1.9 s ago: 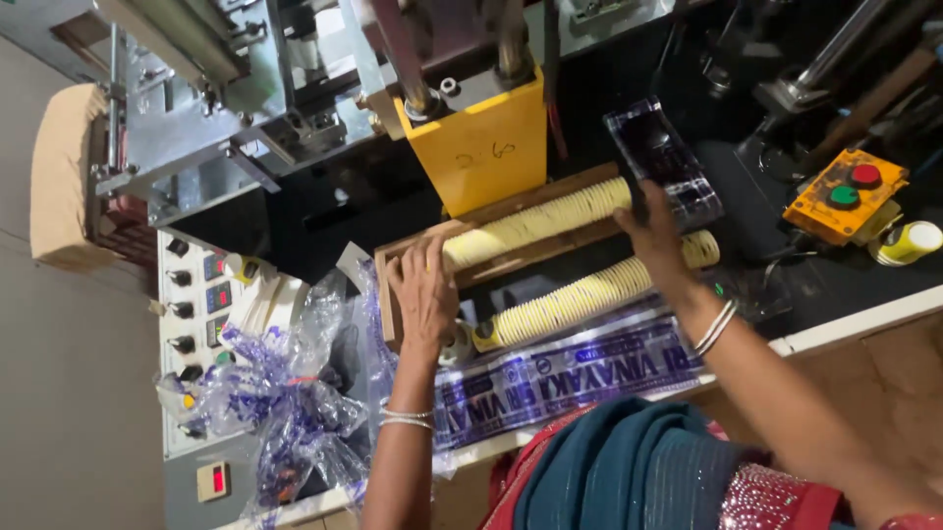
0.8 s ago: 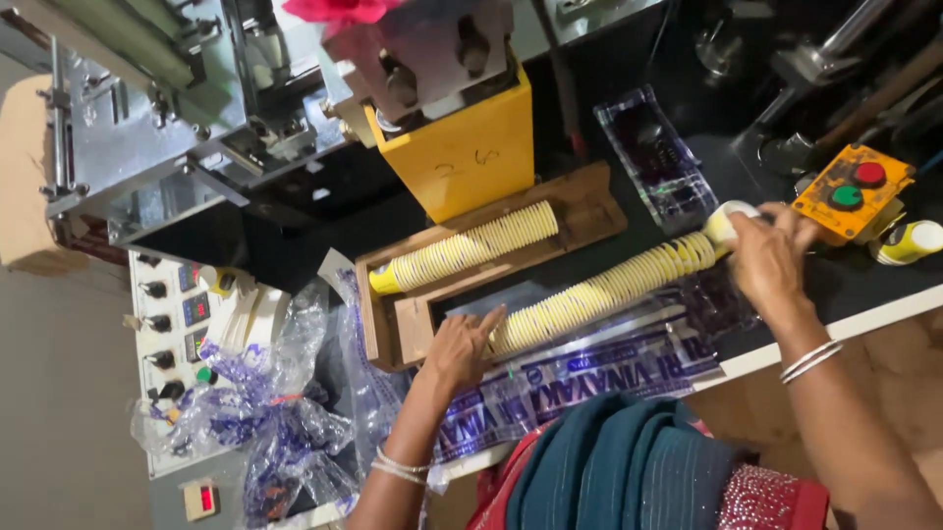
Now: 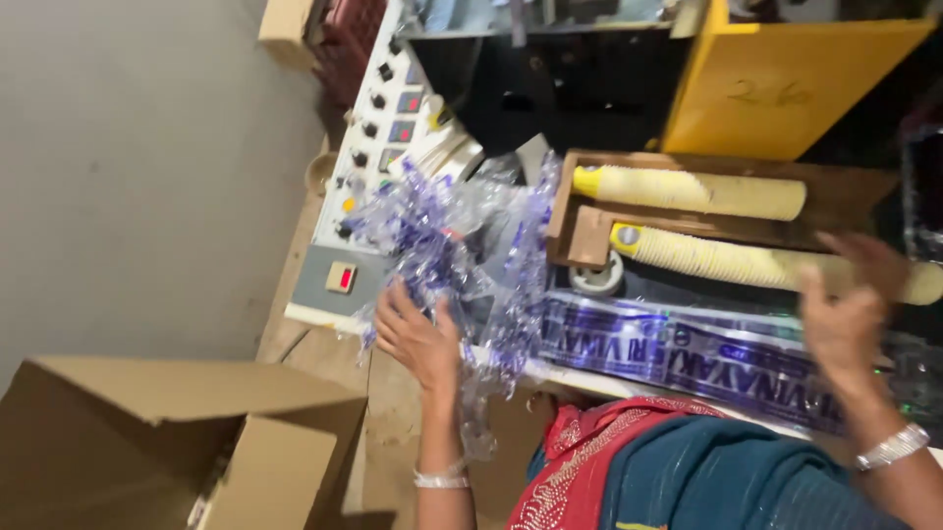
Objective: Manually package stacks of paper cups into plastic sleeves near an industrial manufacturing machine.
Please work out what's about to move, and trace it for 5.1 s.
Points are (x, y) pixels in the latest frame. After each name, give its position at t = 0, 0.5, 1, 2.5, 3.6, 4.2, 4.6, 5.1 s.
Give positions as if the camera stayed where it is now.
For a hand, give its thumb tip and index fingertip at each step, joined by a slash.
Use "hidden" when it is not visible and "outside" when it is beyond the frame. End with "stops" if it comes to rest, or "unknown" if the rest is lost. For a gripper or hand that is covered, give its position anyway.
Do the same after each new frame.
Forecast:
shorter stack of yellow paper cups: (690, 191) (690, 191) (690, 191) (690, 191) (706, 208) (758, 364) (742, 360) (732, 377)
clear plastic sleeve with purple print: hidden hidden (567, 247) (865, 306) (692, 279) (824, 334) (832, 323) (811, 272)
crumpled bundle of plastic sleeves: (427, 258) (438, 244) (467, 239) (443, 245) stops
left hand: (451, 295)/(402, 274) (452, 261)/(457, 256) (486, 254)/(494, 230) (806, 295)/(824, 267) (630, 217)/(618, 214) (695, 225)/(682, 221) (695, 194)/(710, 181) (713, 312)/(730, 306)
right hand: (807, 273)/(824, 251) (479, 295)/(444, 254) (570, 246)/(560, 266) (809, 355)/(820, 350) (806, 237)/(815, 203) (811, 304)/(757, 275) (788, 284)/(724, 266) (755, 293)/(726, 292)

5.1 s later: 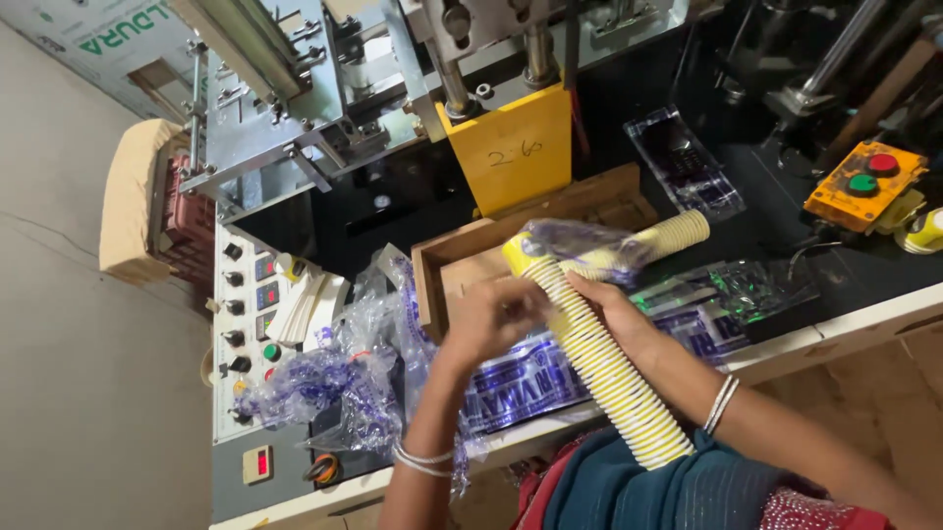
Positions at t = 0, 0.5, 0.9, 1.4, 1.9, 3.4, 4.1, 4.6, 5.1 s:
shorter stack of yellow paper cups: (598, 353) (612, 352) (572, 308) (589, 381) (796, 411) (581, 348) (570, 411) (526, 408) (354, 485)
clear plastic sleeve with purple print: (582, 250) (615, 356) (617, 330) (589, 357) (791, 388) (585, 337) (582, 399) (534, 389) (348, 485)
left hand: (539, 316)/(544, 305) (637, 391)/(633, 393) (712, 390)/(706, 375) (547, 300)/(547, 263) (696, 427)/(692, 436) (583, 306)/(577, 304) (539, 377)/(532, 384) (476, 387)/(462, 381) (440, 476)/(425, 449)
right hand: (566, 284)/(551, 293) (680, 435)/(682, 421) (649, 390)/(631, 356) (674, 304)/(653, 299) (800, 343)/(789, 313) unknown

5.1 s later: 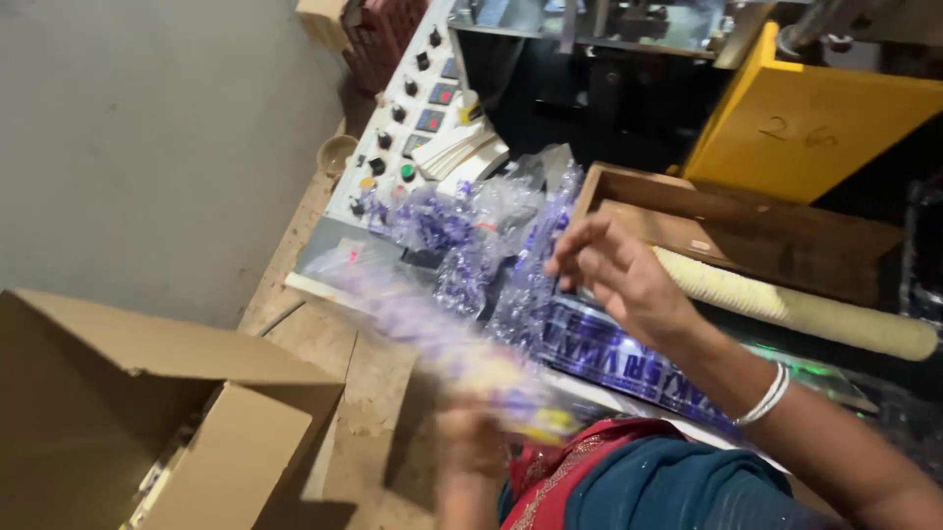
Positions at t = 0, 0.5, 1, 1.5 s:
longer stack of yellow paper cups: (781, 306) (757, 291) (792, 237) (738, 220)
left hand: (522, 402)/(516, 368) (600, 282)/(627, 239) (655, 237)/(678, 187) (732, 260)/(794, 243)
right hand: (598, 254)/(590, 239) (879, 331)/(922, 317) (883, 307)/(917, 299) (792, 280)/(840, 242)

